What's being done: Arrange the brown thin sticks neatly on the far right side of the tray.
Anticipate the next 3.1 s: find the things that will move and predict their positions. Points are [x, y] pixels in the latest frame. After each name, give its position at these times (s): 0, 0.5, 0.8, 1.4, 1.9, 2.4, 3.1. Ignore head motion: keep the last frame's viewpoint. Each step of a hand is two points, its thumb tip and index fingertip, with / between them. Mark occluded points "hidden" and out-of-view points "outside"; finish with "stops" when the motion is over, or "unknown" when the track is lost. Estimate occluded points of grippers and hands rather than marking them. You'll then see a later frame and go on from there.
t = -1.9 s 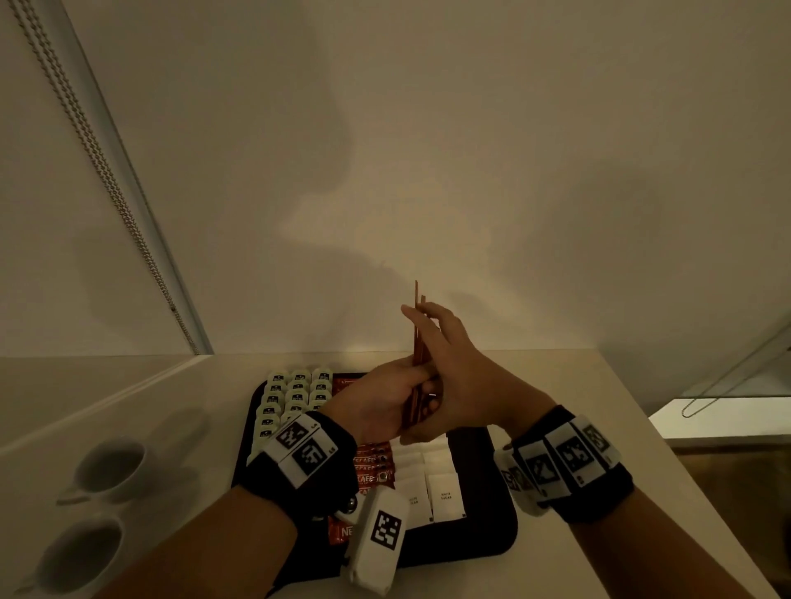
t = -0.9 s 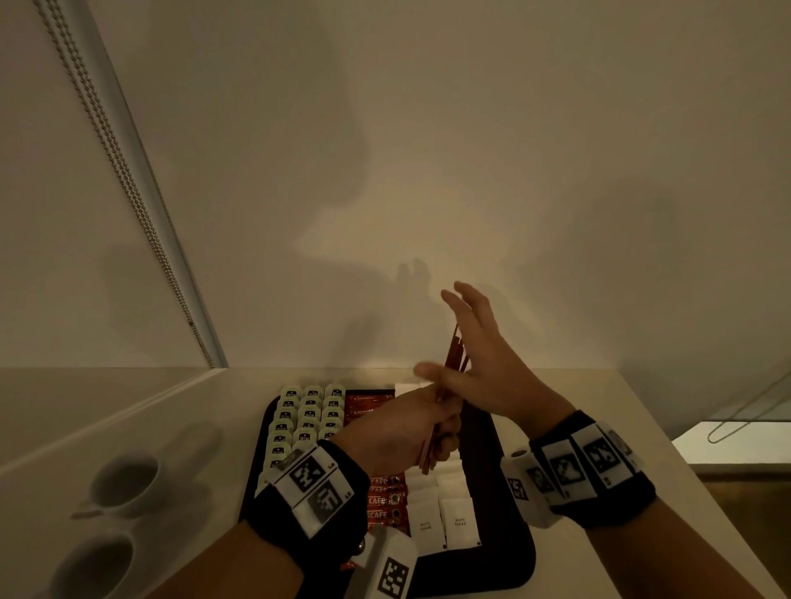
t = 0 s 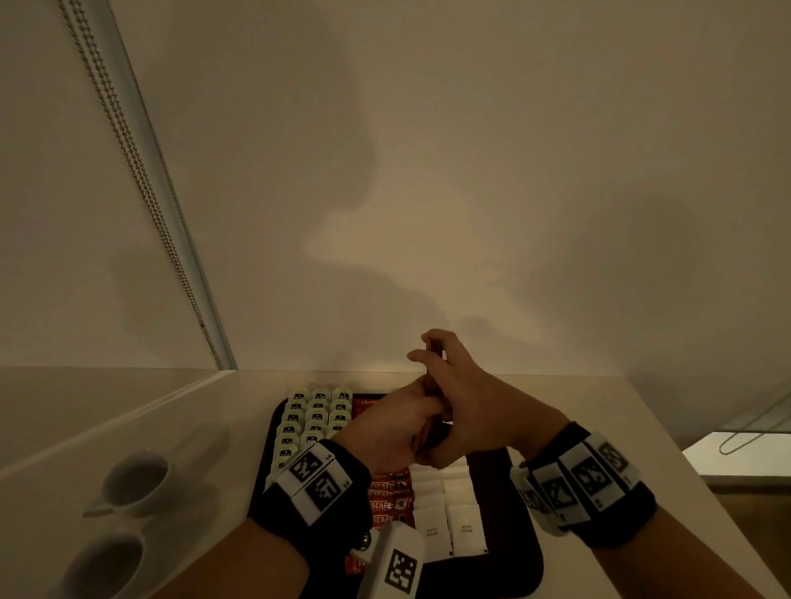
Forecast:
bundle of thin brown sticks: [433, 398] [426, 390] [428, 395] [430, 399] [458, 369] hidden hidden
left hand: [459, 402]/[478, 379] [447, 387]/[460, 367] [443, 381]/[456, 389] [452, 394]/[455, 401] [458, 406]/[451, 392] unknown
right hand: [421, 463]/[408, 346] [413, 458]/[398, 353] [421, 464]/[402, 356] [430, 471]/[406, 342] [448, 356]/[434, 365] unknown

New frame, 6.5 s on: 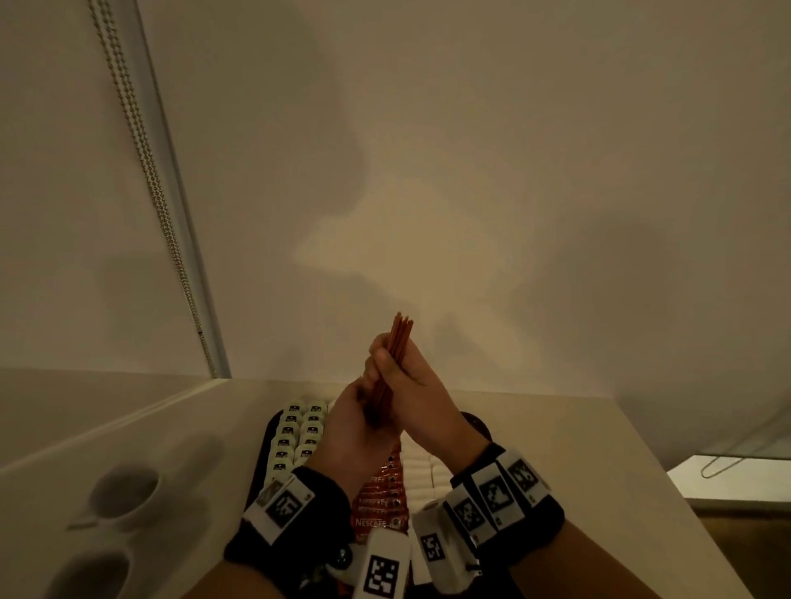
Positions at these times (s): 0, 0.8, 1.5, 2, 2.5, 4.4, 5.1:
bundle of thin brown sticks: [389, 364] [397, 393] [408, 386] [471, 381] hidden [484, 467] [484, 467]
black tray of sachets: [381, 504] [381, 504] [381, 504] [381, 504] [381, 504] [381, 504] [375, 533]
left hand: [398, 388]/[408, 382] [412, 397]/[417, 404] [426, 394]/[428, 398] [397, 415]/[408, 418] unknown
right hand: [377, 349]/[369, 351] [391, 468]/[382, 338] [399, 399]/[414, 321] [459, 369]/[453, 376] unknown

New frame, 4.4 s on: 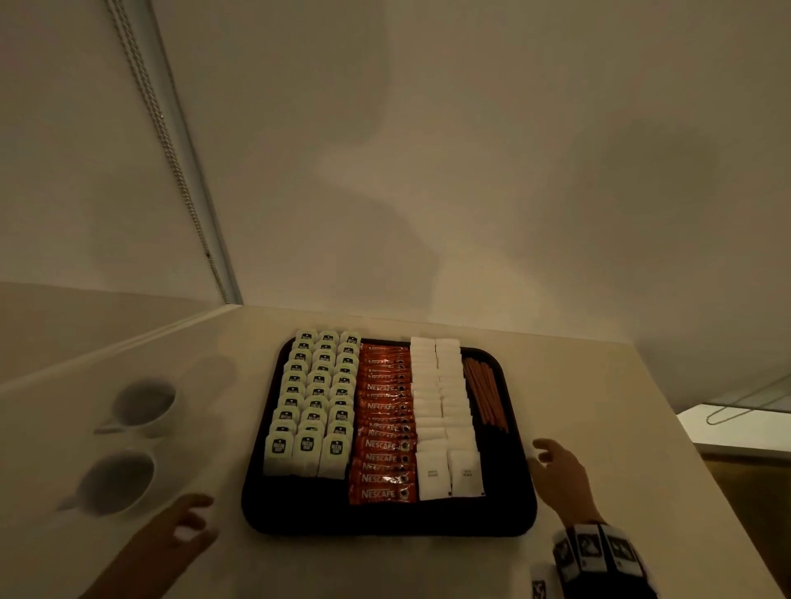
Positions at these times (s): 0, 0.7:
black tray of sachets: [389, 430] [383, 459]

